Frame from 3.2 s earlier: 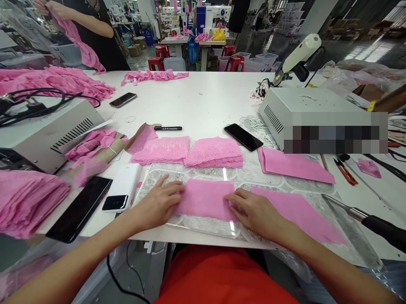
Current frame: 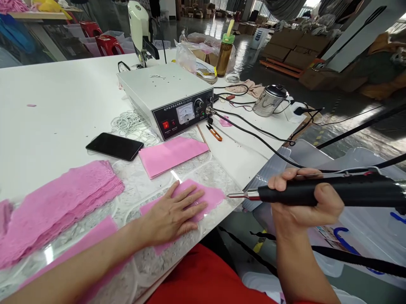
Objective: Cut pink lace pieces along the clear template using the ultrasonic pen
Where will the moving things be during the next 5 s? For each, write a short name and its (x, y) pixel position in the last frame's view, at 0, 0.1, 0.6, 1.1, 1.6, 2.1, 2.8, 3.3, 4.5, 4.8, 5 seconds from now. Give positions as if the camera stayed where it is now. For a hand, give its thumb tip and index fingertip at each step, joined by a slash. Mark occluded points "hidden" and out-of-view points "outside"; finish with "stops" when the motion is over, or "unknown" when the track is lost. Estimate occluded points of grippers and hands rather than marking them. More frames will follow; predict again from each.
black ultrasonic pen with metal tip: (324, 192) (321, 191) (311, 191) (309, 191) (319, 196) (286, 210) (218, 239) (210, 249) (212, 249) (212, 249) (211, 252)
left hand: (197, 227)/(208, 204) (197, 227)/(208, 204) (197, 227)/(209, 204) (198, 227)/(208, 203) (198, 229)/(206, 204) (174, 232)/(182, 212) (175, 229)/(184, 210) stops
right hand: (315, 182)/(292, 166) (309, 183)/(289, 169) (295, 181)/(285, 178) (294, 186)/(286, 179) (326, 191)/(310, 179) unknown

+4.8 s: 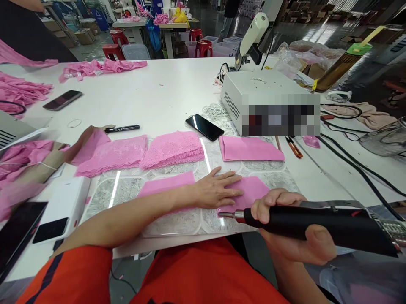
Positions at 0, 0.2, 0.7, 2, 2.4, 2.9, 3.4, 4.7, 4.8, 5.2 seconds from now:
black ultrasonic pen with metal tip: (318, 224) (317, 225) outside hidden (272, 204) (270, 197) (270, 198) (249, 201) (237, 199) (175, 208)
left hand: (235, 204)/(242, 194) (234, 204)/(241, 194) (228, 204)/(236, 194) (174, 206)/(186, 199) (179, 216)/(193, 199) (181, 214)/(195, 195) (182, 214)/(195, 195) (164, 204)/(177, 193) (155, 204)/(167, 196) (138, 212)/(150, 201)
right hand: (318, 227)/(284, 205) (308, 225)/(282, 209) outside/(404, 217) unknown

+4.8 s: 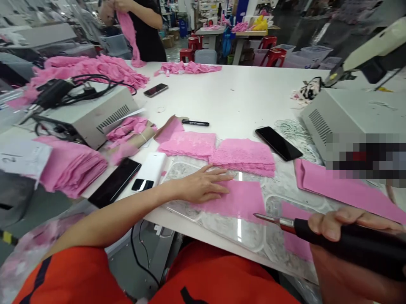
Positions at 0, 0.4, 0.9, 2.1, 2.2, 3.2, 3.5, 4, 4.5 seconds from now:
black ultrasonic pen with metal tip: (368, 245) (293, 219) (250, 213) (242, 212) (242, 212) outside (385, 191) (383, 191) (373, 189)
left hand: (221, 197)/(230, 195) (202, 197)/(211, 192) (201, 199)/(210, 192) (202, 203)/(211, 190) (203, 202)/(211, 190) (219, 205)/(229, 196) (213, 202)/(223, 191) (213, 203)/(222, 192) (216, 206)/(222, 192)
right hand: outside/(360, 225) (300, 223)/(276, 198) (241, 210)/(229, 193) (233, 211)/(223, 194) (234, 211)/(224, 194) (383, 188)/(360, 178) (361, 180)/(344, 171) (360, 179)/(341, 170) (352, 179)/(336, 170)

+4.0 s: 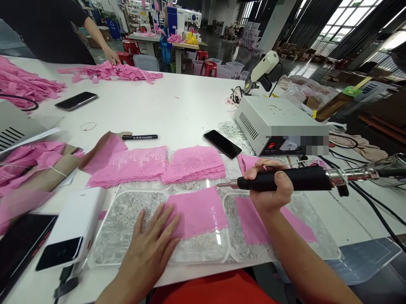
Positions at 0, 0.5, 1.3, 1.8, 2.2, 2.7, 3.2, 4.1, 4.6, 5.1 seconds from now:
black ultrasonic pen with metal tip: (289, 180) (284, 180) (273, 181) (214, 183) (212, 184) (209, 184) (206, 194) (197, 205) (189, 218) (181, 226)
left hand: (175, 234)/(183, 216) (178, 236)/(183, 216) (173, 239)/(179, 222) (166, 250)/(170, 231) (166, 251)/(169, 232) (166, 251)/(168, 232) (159, 261)/(164, 242) (155, 276)/(160, 257) (150, 281)/(155, 263) (150, 281)/(156, 263)
right hand: (276, 174)/(264, 168) (271, 174)/(261, 169) (264, 175)/(256, 172) (200, 179)/(195, 176) (200, 178)/(195, 175) (196, 178)/(193, 178) (195, 191)/(189, 186) (184, 201)/(180, 198) (177, 215)/(171, 209) (169, 224)/(164, 214)

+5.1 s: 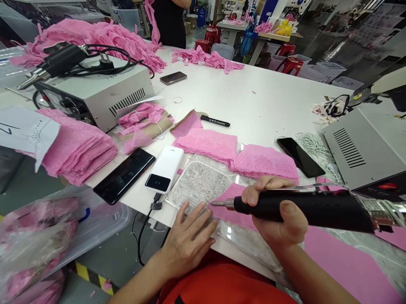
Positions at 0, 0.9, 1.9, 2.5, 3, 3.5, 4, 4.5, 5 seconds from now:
black ultrasonic pen with metal tip: (301, 208) outside (363, 197) (402, 212) outside outside outside outside outside
left hand: (209, 234)/(219, 224) (218, 223)/(227, 212) (217, 224)/(224, 213) (219, 228)/(225, 214) (218, 228)/(224, 212) (216, 226)/(223, 212) (216, 225)/(225, 211) stops
right hand: (284, 200)/(270, 189) (393, 201)/(370, 193) (338, 182)/(326, 180) (370, 195)/(354, 190) outside/(390, 197) outside outside/(400, 212) outside outside

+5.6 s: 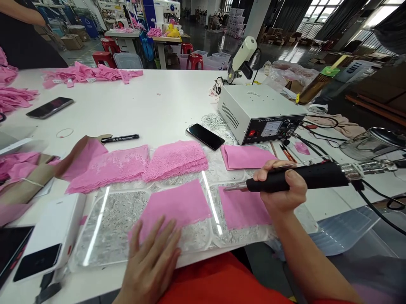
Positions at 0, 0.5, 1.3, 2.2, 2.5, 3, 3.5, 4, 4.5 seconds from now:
black ultrasonic pen with metal tip: (299, 177) (295, 175) (305, 181) (311, 186) (309, 189) (329, 184) (317, 179) (345, 184) (336, 182)
left hand: (177, 247)/(182, 235) (224, 246)/(231, 230) (227, 252)/(233, 231) (227, 251)/(234, 232) (228, 252)/(235, 232) (225, 229)/(232, 213) (224, 221)/(231, 205) stops
right hand: (287, 172)/(277, 170) (280, 170)/(271, 166) (292, 176)/(280, 172) (299, 185)/(282, 180) (296, 189)/(282, 184) (315, 176)/(302, 173) (299, 172)/(292, 171) (330, 176)/(319, 174) (319, 174)/(310, 173)

